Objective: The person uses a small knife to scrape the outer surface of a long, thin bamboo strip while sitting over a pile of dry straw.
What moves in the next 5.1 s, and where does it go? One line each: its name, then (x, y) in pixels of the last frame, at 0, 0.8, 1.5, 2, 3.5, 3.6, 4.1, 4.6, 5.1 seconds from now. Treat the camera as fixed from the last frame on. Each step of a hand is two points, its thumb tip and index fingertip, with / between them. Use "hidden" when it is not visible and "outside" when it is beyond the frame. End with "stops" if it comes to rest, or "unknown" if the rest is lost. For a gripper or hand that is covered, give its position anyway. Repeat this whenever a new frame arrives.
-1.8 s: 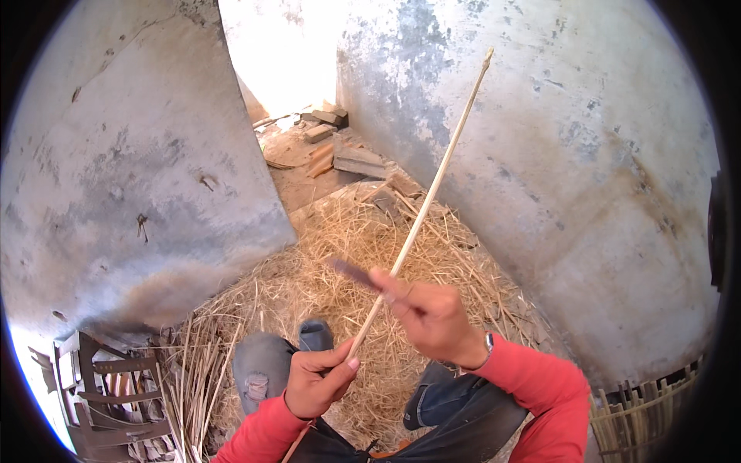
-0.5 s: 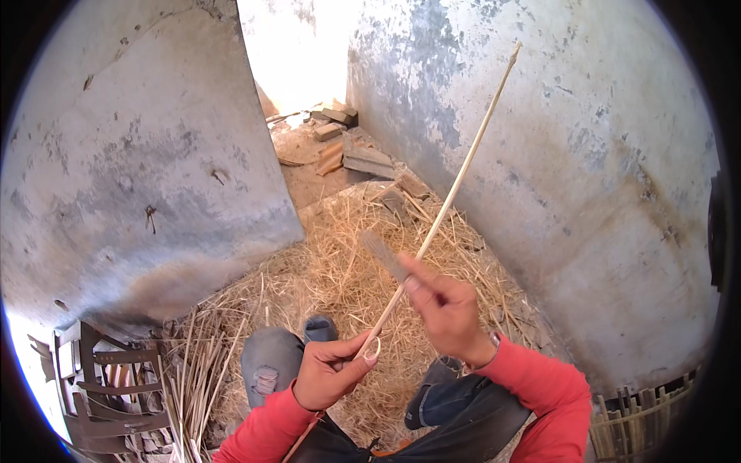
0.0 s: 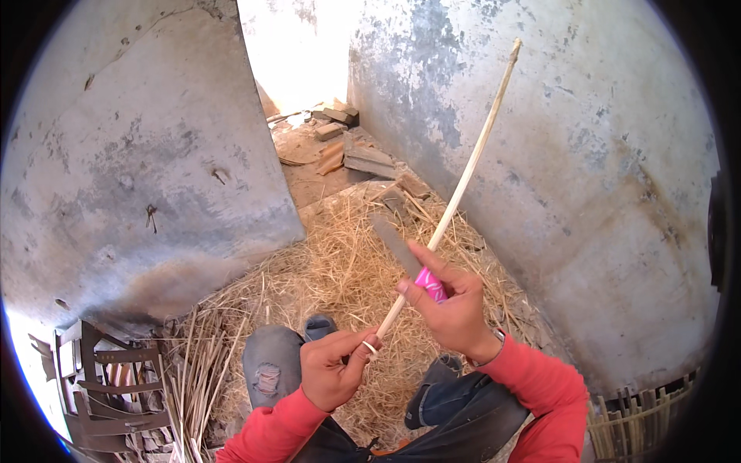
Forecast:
long thin bamboo strip: (431, 247) (436, 254) (439, 271) (425, 265) (432, 253) (420, 250) (410, 244) stops
small knife with pink handle: (415, 267) (432, 259) (496, 182) (417, 261) (432, 258) (429, 261) (379, 310) (390, 288) (389, 289)
left hand: (372, 341)/(375, 325) (376, 371)/(382, 336) (365, 381)/(375, 355) (365, 369)/(375, 345) (369, 366)/(380, 342) (364, 362)/(374, 336) (355, 361)/(363, 323) (354, 362)/(364, 323) (347, 365)/(357, 326)
right hand: (402, 290)/(405, 246) (420, 280)/(427, 239) (500, 192)/(502, 174) (430, 270)/(422, 247) (431, 279)/(432, 239) (437, 278)/(431, 244) (394, 335)/(370, 314) (414, 311)/(386, 292) (415, 310)/(381, 299)

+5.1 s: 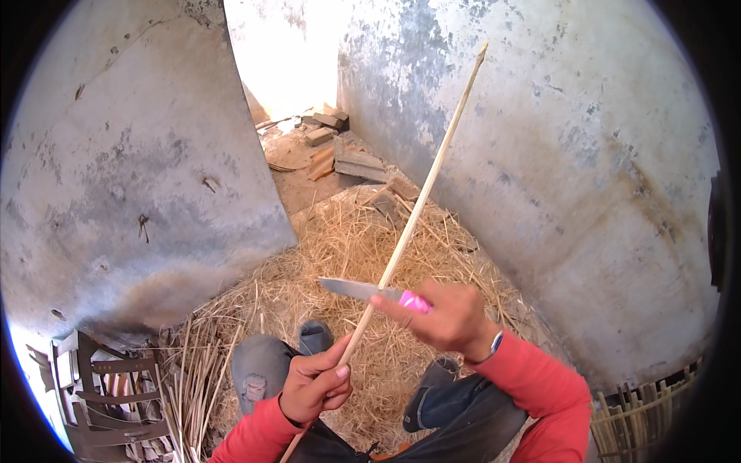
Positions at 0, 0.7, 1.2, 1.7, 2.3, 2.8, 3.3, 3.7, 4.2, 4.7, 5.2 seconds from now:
long thin bamboo strip: (399, 250) (405, 251) (395, 255) (420, 239) (427, 249) (393, 253) (398, 256) (401, 253) (397, 247) (413, 256) (400, 260)
small knife with pink handle: (383, 295) (390, 293) (411, 253) (457, 220) (449, 236) (365, 341) (363, 342) (365, 341) (366, 328) (373, 335) (441, 228)
left hand: (343, 371)/(352, 332) (348, 372)/(359, 335) (341, 374)/(351, 339) (367, 380)/(371, 339) (376, 373)/(378, 334) (353, 360)/(365, 334) (349, 366)/(363, 340) (349, 365)/(361, 337) (349, 367)/(363, 338) (351, 372)/(364, 345) (350, 371)/(359, 342)
right hand: (410, 315)/(375, 305) (423, 301)/(384, 295) (430, 268)/(401, 252) (443, 240)/(454, 206) (422, 273)/(430, 253) (371, 355)/(397, 343) (364, 353)/(400, 343) (366, 352)/(404, 341) (372, 326)/(406, 320) (375, 344)/(408, 333) (434, 234)/(459, 250)

